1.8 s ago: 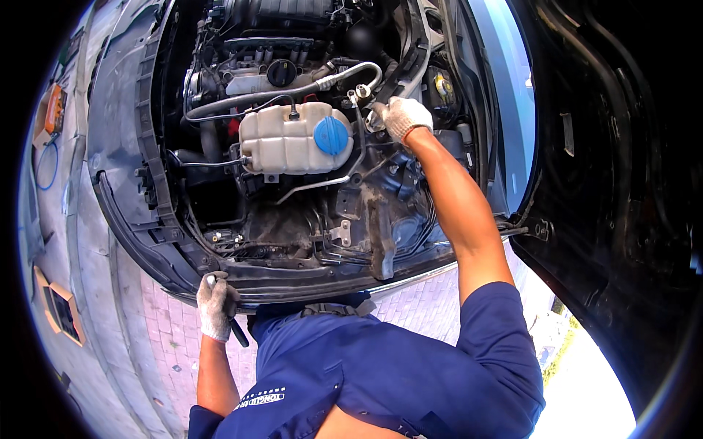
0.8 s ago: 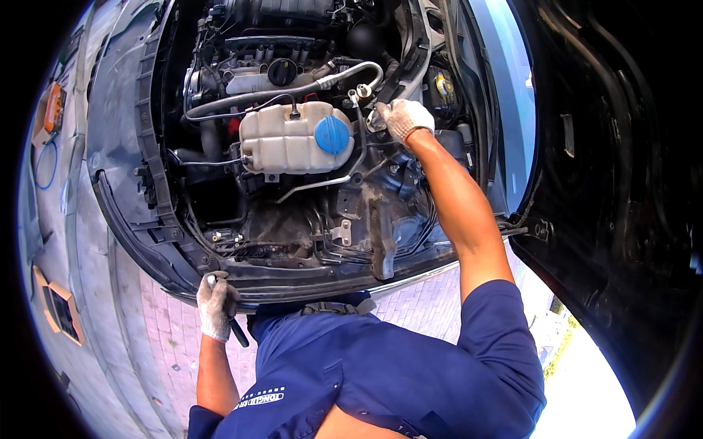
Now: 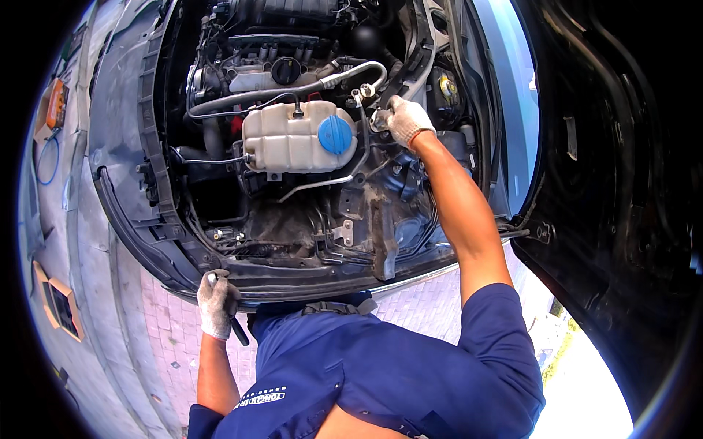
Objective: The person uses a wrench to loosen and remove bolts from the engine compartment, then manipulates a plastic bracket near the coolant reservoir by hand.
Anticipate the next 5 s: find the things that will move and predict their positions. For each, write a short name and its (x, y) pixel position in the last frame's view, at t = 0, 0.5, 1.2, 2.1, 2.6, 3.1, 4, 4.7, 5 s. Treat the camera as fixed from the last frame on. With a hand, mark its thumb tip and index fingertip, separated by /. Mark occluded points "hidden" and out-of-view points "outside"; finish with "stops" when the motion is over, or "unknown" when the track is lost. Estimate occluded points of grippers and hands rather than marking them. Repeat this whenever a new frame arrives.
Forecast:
chrome ratchet wrench with black handle: (228, 313) (230, 313) (229, 313) (229, 313) (232, 309) (347, 153) (399, 131) (415, 177) (415, 174)
left hand: (222, 278)/(225, 273) (222, 278)/(226, 273) (222, 278)/(225, 274) (222, 278)/(225, 273) (220, 268)/(231, 265) (349, 103)/(360, 111) (396, 101)/(389, 97) (390, 121)/(387, 110) (389, 117)/(394, 108)
right hand: (375, 110)/(388, 112) (382, 109)/(394, 114) (374, 107)/(389, 111) (384, 111)/(394, 112) (378, 109)/(390, 111) (375, 116)/(385, 116) (391, 133)/(383, 142) (403, 176)/(400, 189) (404, 174)/(399, 186)

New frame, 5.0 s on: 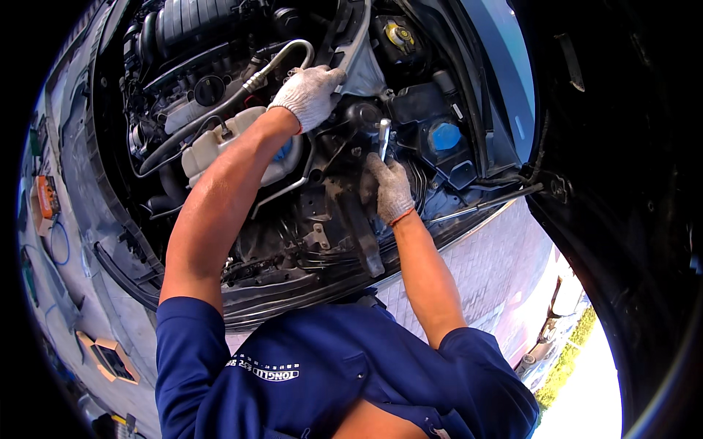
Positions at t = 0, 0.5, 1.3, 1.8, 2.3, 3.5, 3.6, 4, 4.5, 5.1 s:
chrome ratchet wrench with black handle: (382, 151) (353, 102) (363, 104) (342, 118) (355, 107) (325, 132) (361, 107) (357, 102) (322, 129) (315, 131)
left hand: (333, 95)/(337, 83) (335, 100)/(339, 73) (337, 84)/(338, 89) (335, 86)/(335, 88) (336, 83)/(335, 84) stops
right hand: (369, 156)/(367, 171) (346, 109)/(353, 108) (367, 129)/(369, 118) (321, 145)/(341, 135) (336, 117)/(358, 121) (304, 154)/(316, 144) (346, 126)/(362, 120) (338, 124)/(360, 118) (298, 155)/(315, 145) (299, 150)/(322, 148)

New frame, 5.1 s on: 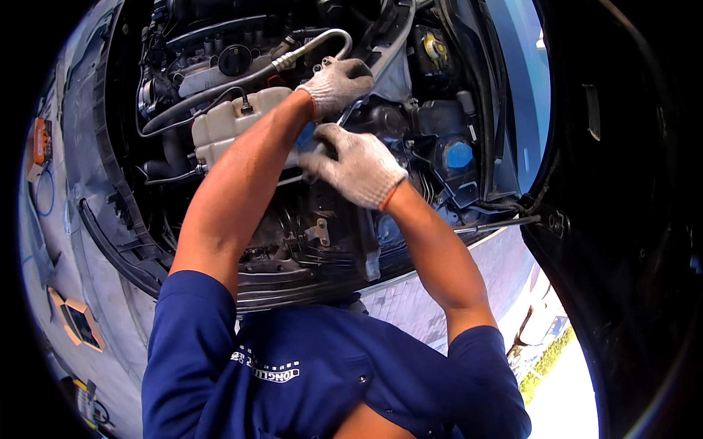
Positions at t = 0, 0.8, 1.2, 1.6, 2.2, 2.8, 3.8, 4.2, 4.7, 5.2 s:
chrome ratchet wrench with black handle: (339, 125) (363, 118) (389, 109) (372, 116) (366, 116) (345, 125) (394, 115) (383, 120) (393, 118) (393, 121)
right hand: (323, 141)/(343, 143) (334, 139)/(352, 137) (374, 121)/(395, 127) (342, 141)/(361, 137) (340, 141)/(357, 136) (317, 158)/(332, 157) (379, 130)/(397, 134) (357, 135)/(374, 137) (378, 139)/(391, 137) (376, 142)/(389, 140)

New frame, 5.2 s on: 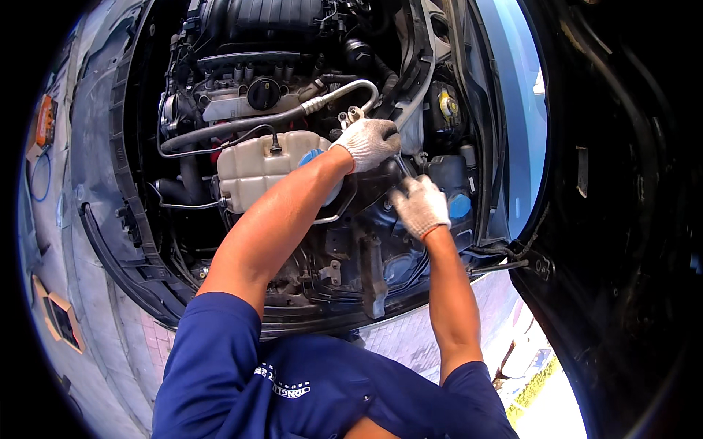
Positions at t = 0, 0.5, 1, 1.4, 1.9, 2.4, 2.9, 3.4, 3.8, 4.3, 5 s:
chrome ratchet wrench with black handle: (405, 173) (385, 175) (367, 177) (381, 172) (403, 165) (363, 168) (361, 168) (354, 163) (396, 175) (379, 177) (376, 179)
right hand: (389, 192)/(399, 189) (365, 192)/(379, 191) (354, 186)/(365, 190) (360, 185)/(371, 190) (384, 177)/(397, 180) (344, 189)/(355, 190) (336, 186)/(345, 188) (318, 187)/(329, 183) (406, 195)/(406, 180) (371, 187)/(368, 189) (369, 187)/(366, 196)

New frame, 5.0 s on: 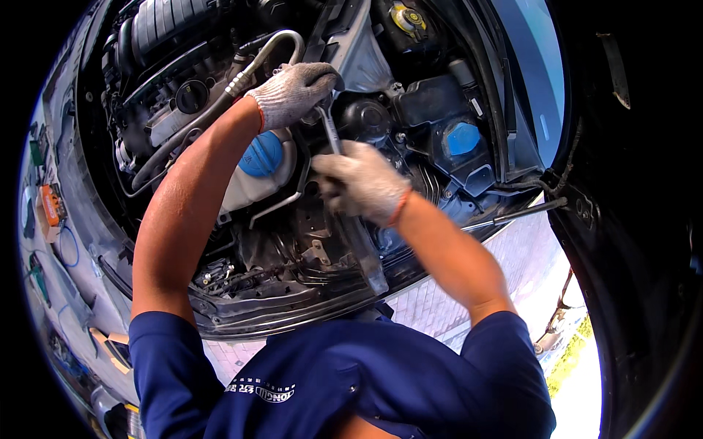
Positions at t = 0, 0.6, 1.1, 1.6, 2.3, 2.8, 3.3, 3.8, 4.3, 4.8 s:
chrome ratchet wrench with black handle: (333, 138) (356, 133) (322, 152) (377, 173) (375, 186) (390, 150) (388, 176) (400, 175) (353, 160) (344, 128)
left hand: (336, 80)/(334, 89) (338, 86)/(337, 88) (334, 86)/(329, 90) (362, 51)/(317, 11) (351, 47)/(322, 21) (362, 40)/(325, 17) (375, 15)/(349, 22) outside/(338, 9) (343, 176)/(347, 164) (343, 143)/(331, 115)
right hand: (318, 153)/(323, 163) (352, 150)/(364, 165) (306, 174)/(318, 192) (355, 201)/(358, 210) (359, 213)/(360, 220) (369, 172)/(373, 178) (383, 191)/(393, 198) (388, 184)/(407, 176) (328, 55)/(386, 27) (322, 71)/(379, 38)

